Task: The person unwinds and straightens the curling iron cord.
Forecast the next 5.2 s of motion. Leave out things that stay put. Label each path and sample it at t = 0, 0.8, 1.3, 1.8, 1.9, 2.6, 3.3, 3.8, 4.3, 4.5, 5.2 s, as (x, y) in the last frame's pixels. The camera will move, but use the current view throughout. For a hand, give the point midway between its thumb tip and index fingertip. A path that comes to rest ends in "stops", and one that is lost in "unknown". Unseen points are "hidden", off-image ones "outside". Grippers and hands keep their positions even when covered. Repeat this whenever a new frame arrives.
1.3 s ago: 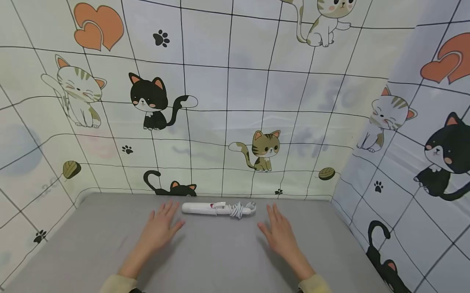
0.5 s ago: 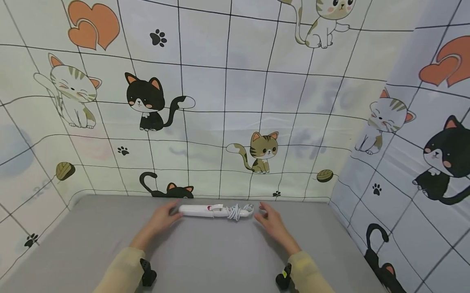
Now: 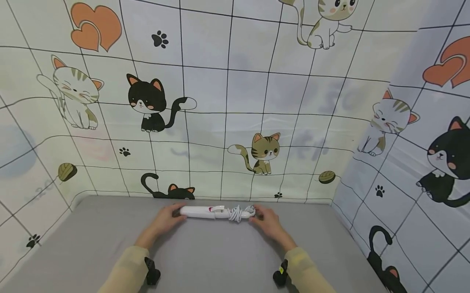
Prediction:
white curling iron with cord: (217, 212) (216, 214) (216, 217) (219, 229) (220, 232) (215, 237) (215, 239) (215, 239) (215, 240) stops
left hand: (189, 211) (189, 213) (188, 216) (187, 229) (188, 230) (188, 236) (188, 238) (188, 239) stops
right hand: (254, 213) (252, 214) (256, 216) (262, 228) (264, 230) (265, 230) (265, 232) (265, 232) (264, 233) (263, 234) (263, 237)

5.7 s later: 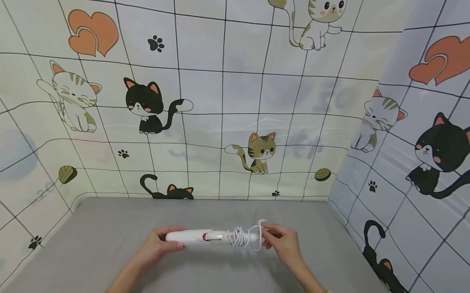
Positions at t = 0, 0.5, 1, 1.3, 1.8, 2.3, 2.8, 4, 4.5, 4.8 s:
white curling iron with cord: (212, 237) (210, 235) (205, 233) (201, 234) (199, 239) (202, 240) (202, 240) (200, 242) (198, 241) (193, 238)
left hand: (188, 239) (186, 238) (181, 238) (177, 238) (175, 240) (178, 241) (178, 240) (176, 242) (174, 242) (169, 241)
right hand: (263, 229) (266, 230) (266, 240) (272, 246) (289, 240) (291, 240) (276, 228) (260, 240) (274, 235) (286, 235)

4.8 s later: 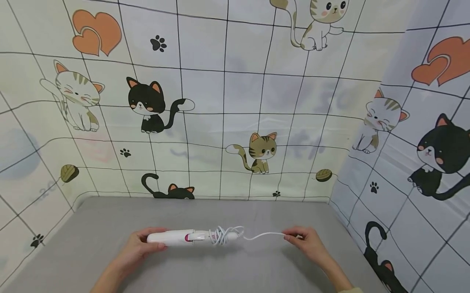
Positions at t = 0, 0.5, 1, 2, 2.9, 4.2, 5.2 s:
right hand: (286, 236) (288, 237) (281, 232) (252, 246) (272, 237) (279, 242) (254, 240)

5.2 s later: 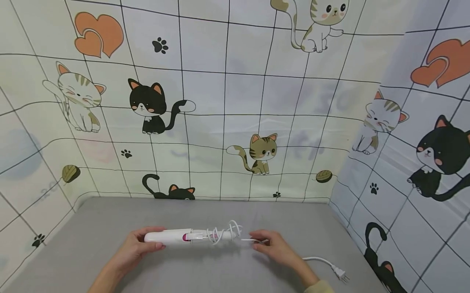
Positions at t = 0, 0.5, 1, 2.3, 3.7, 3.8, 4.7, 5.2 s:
white curling iron with cord: (191, 237) (190, 237) (187, 236) (185, 235) (181, 232) (181, 232) (175, 227) (175, 227)
left hand: (167, 239) (167, 238) (163, 239) (160, 237) (155, 236) (155, 236) (148, 234) (147, 234)
right hand: (254, 241) (255, 242) (265, 233) (268, 221) (256, 236) (257, 238) (265, 229) (262, 232)

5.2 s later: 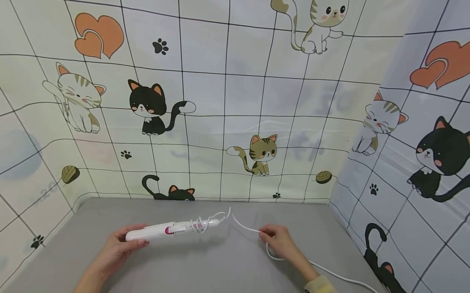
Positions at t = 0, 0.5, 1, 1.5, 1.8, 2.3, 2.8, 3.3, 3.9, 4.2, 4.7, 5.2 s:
white curling iron with cord: (175, 228) (175, 228) (175, 229) (173, 227) (171, 226) (169, 225) (167, 221) (167, 221) (168, 226) stops
right hand: (262, 233) (258, 222) (248, 227) (254, 227) (260, 227) (268, 224) (265, 224) (262, 221) (240, 212) (233, 214) (233, 220) (237, 214)

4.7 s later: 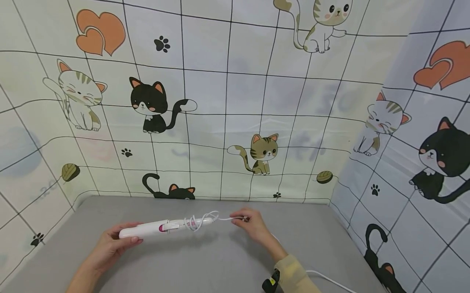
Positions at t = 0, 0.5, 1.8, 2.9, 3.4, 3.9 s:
left hand: (140, 232) (140, 232) (141, 232) (130, 230) stops
right hand: (234, 219) (237, 213) (247, 213) (247, 222) (234, 219) (223, 219)

